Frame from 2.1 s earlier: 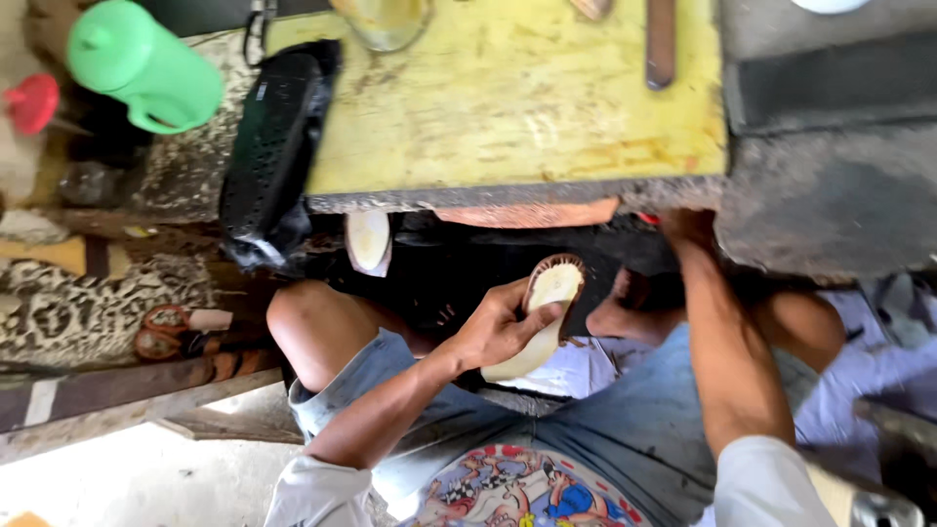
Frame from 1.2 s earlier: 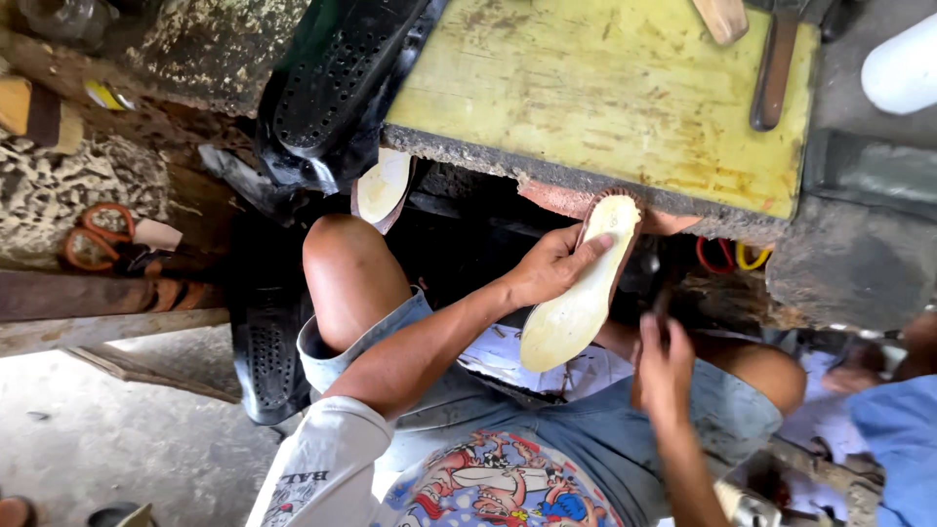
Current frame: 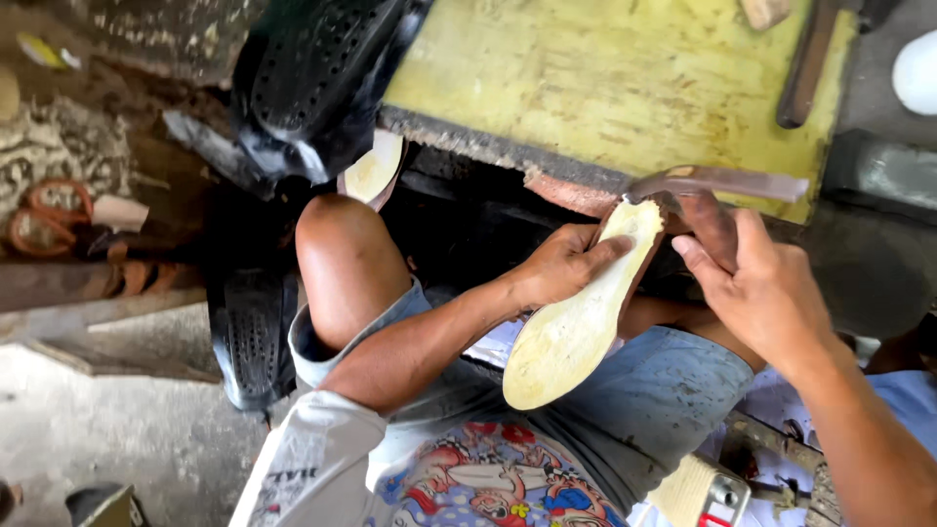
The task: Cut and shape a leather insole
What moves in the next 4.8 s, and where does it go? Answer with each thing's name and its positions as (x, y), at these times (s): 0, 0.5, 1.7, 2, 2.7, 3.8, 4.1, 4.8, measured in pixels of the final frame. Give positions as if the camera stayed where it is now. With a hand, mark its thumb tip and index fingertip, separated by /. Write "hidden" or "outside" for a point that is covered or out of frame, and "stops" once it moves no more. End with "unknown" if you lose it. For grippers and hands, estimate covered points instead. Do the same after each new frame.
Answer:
cream insole with folded brown leather edge: (586, 307) (587, 304) (603, 269) (726, 65) outside stops
cream insole on oversized brown leather: (372, 167) (372, 167) (372, 167) (372, 167) (422, 192) (276, 310) (552, 196) (562, 203)
scissors with red and yellow handles: (734, 257) (734, 257) (734, 257) hidden hidden (598, 330) (619, 327) (613, 297)
left hand: (628, 239)/(614, 267) (630, 238)/(611, 265) (603, 244)/(588, 173) (499, 197)/(508, 206) (433, 168)/(401, 160) (326, 355)/(342, 366) (532, 228)/(538, 167) (577, 215)/(579, 172)
right hand: (687, 249)/(735, 239) (685, 247)/(721, 238) (583, 320)/(592, 289) (737, 163)/(763, 117) (671, 229)/(676, 244) (580, 354)/(590, 324) (627, 365)/(601, 332) (604, 319)/(579, 302)

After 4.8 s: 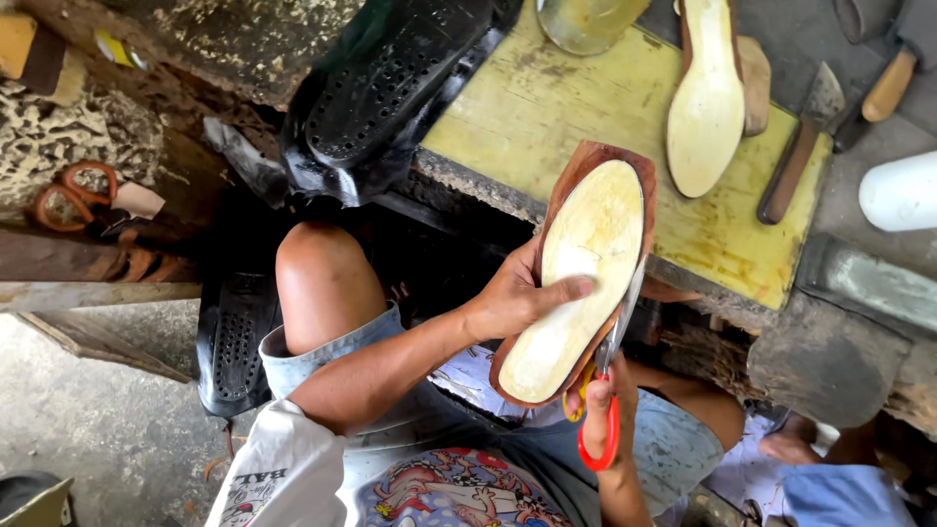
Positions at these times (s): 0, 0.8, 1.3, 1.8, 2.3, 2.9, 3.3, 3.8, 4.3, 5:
cream insole on oversized brown leather: (577, 275) (565, 283) (566, 295) (578, 305) (625, 328) (594, 328) (578, 275) (598, 230) (647, 180) (619, 184)
scissors with red and yellow handles: (606, 366) (613, 330) (615, 330) (627, 333) (663, 336) (675, 337) (640, 337) (663, 335) (652, 345) (636, 341)
left hand: (588, 287)/(592, 246) (585, 255)/(577, 243) (586, 258)/(577, 250) (592, 285)/(587, 273) (612, 306)/(610, 292) (561, 278)/(592, 277) (639, 322)/(624, 334) (631, 258)/(611, 215) (629, 225)/(620, 217) (629, 233)/(622, 230)
right hand: (602, 389)/(576, 367) (608, 336)/(579, 325) (610, 330)/(598, 294) (630, 342)/(592, 337) (658, 346)/(608, 319) (682, 354)/(625, 336) (633, 345)/(601, 320) (672, 357)/(620, 310) (653, 366)/(602, 324) (657, 375)/(602, 333)

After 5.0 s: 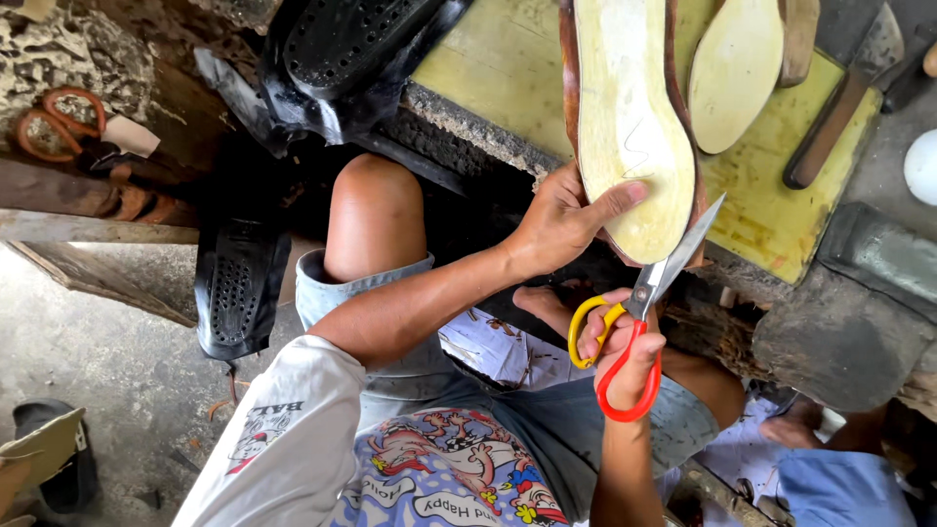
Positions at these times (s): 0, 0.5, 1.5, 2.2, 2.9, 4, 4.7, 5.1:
cream insole on oversized brown leather: (630, 114) (611, 116) (621, 143) (642, 152) (619, 224) (596, 267) (552, 153) (547, 164)
scissors with red and yellow handles: (640, 305) (627, 321) (617, 324) (624, 324) (671, 368) (607, 371) (655, 276) hidden
left hand: (641, 185)/(635, 183) (615, 182)/(622, 159) (616, 192)/(609, 192) (616, 234)/(624, 227) (606, 315)/(618, 308) (603, 269)/(615, 265) (548, 143)/(571, 144) (518, 121)/(578, 126)
right hand: (659, 340)/(605, 296) (638, 371)/(594, 305) (633, 362)/(582, 312) (629, 332)/(589, 327) (621, 382)/(631, 342) (592, 380)/(582, 356) (672, 258)/(681, 266) (633, 261)/(626, 252)

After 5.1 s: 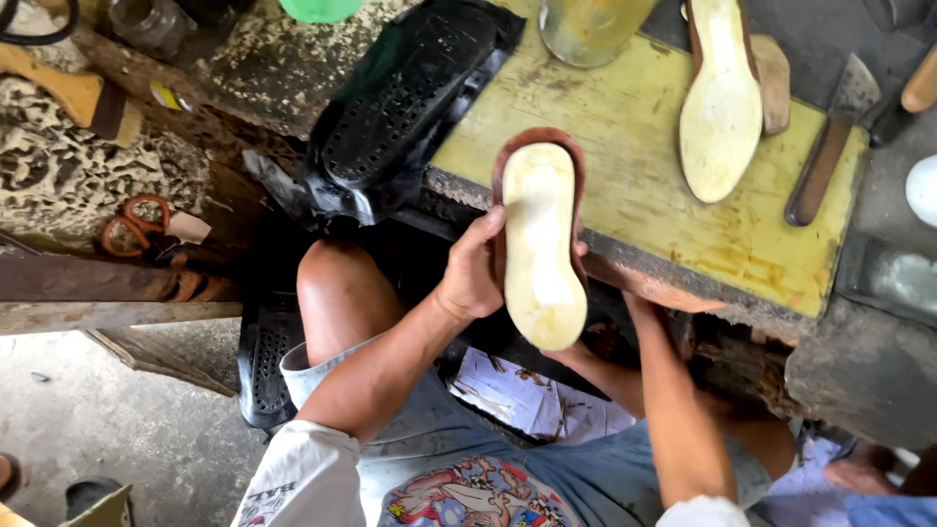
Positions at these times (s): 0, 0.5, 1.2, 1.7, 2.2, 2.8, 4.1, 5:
cream insole on oversized brown leather: (540, 237) (632, 348) (693, 216) (717, 219) (666, 281) (607, 294) (554, 347) (549, 359)
left hand: (509, 205)/(566, 201) (626, 324)/(627, 288) (709, 197)/(698, 192) (717, 223)/(701, 222) (688, 253)/(679, 243) (635, 245)/(630, 259) (599, 274)/(593, 246) (614, 313)/(617, 283)
right hand: (646, 308)/(639, 298) (605, 365)/(592, 357) (755, 222)/(725, 234) (761, 230)/(739, 250) (727, 259)/(701, 271) (634, 302)/(673, 243) (635, 288)/(611, 280) (656, 310)/(631, 298)

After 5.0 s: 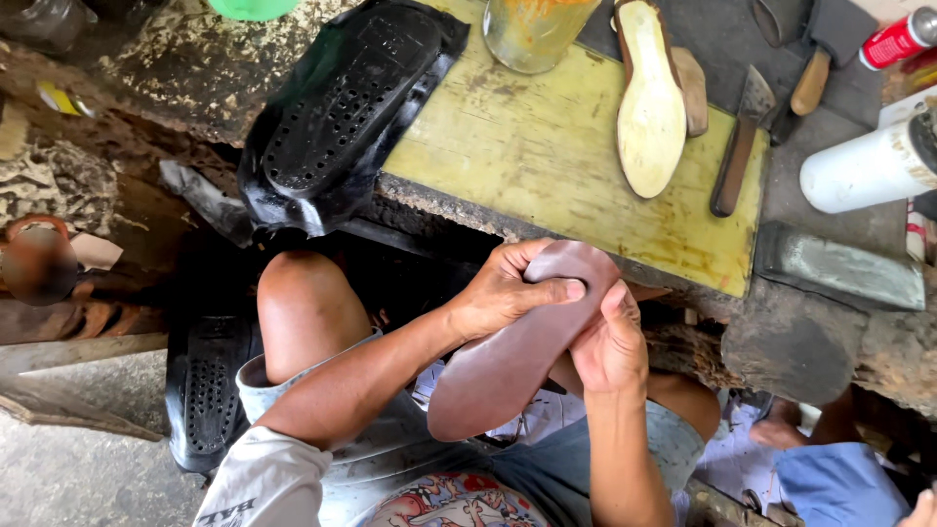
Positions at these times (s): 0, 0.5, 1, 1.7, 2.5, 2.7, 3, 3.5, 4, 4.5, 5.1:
cream insole on oversized brown leather: (523, 341) (520, 352) (505, 362) (516, 221) (539, 211) (543, 213) (550, 211) (559, 196) (567, 192) (557, 200) (563, 221)
left hand: (582, 289)/(582, 261) (588, 308)/(587, 283) (585, 339)/(585, 314) (590, 256)/(570, 224) (604, 276)/(594, 246) (609, 286)/(599, 250) (605, 298)/(596, 257) (600, 269)/(586, 245) (596, 273)/(581, 253) (581, 282)/(567, 261) (559, 238)/(554, 248)
right hand: (618, 284)/(593, 276) (638, 290)/(601, 300) (628, 312)/(604, 326) (659, 301)/(629, 277) (673, 314)/(644, 289) (653, 310)/(641, 290) (653, 319)/(638, 295) (646, 313)/(629, 298) (626, 314)/(605, 298) (634, 329)/(601, 311) (591, 323)/(581, 331)

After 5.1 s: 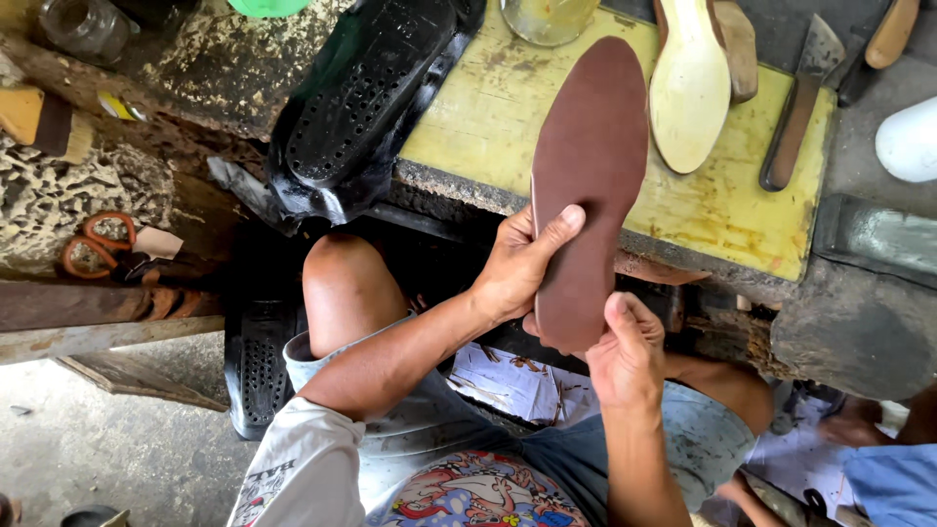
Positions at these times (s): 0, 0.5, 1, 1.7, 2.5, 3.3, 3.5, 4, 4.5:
cream insole on oversized brown leather: (589, 193) (605, 227) (633, 225) (647, 308) (581, 227) (600, 259) (587, 269) (597, 288) (582, 291)
left hand: (582, 211)/(577, 222) (601, 240)/(588, 250) (612, 272)/(599, 268) (614, 335)/(637, 309) (614, 216)/(605, 210) (626, 243)/(626, 240) (613, 210)/(615, 211) (637, 245)/(635, 242) (626, 237)/(629, 232)
right hand: (620, 301)/(610, 309) (618, 258)/(612, 270) (667, 249)/(642, 255) (665, 387)/(655, 340) (597, 288)/(626, 262) (638, 291)/(623, 309) (629, 293)/(598, 317) (622, 302)/(604, 323) (610, 287)/(601, 323)

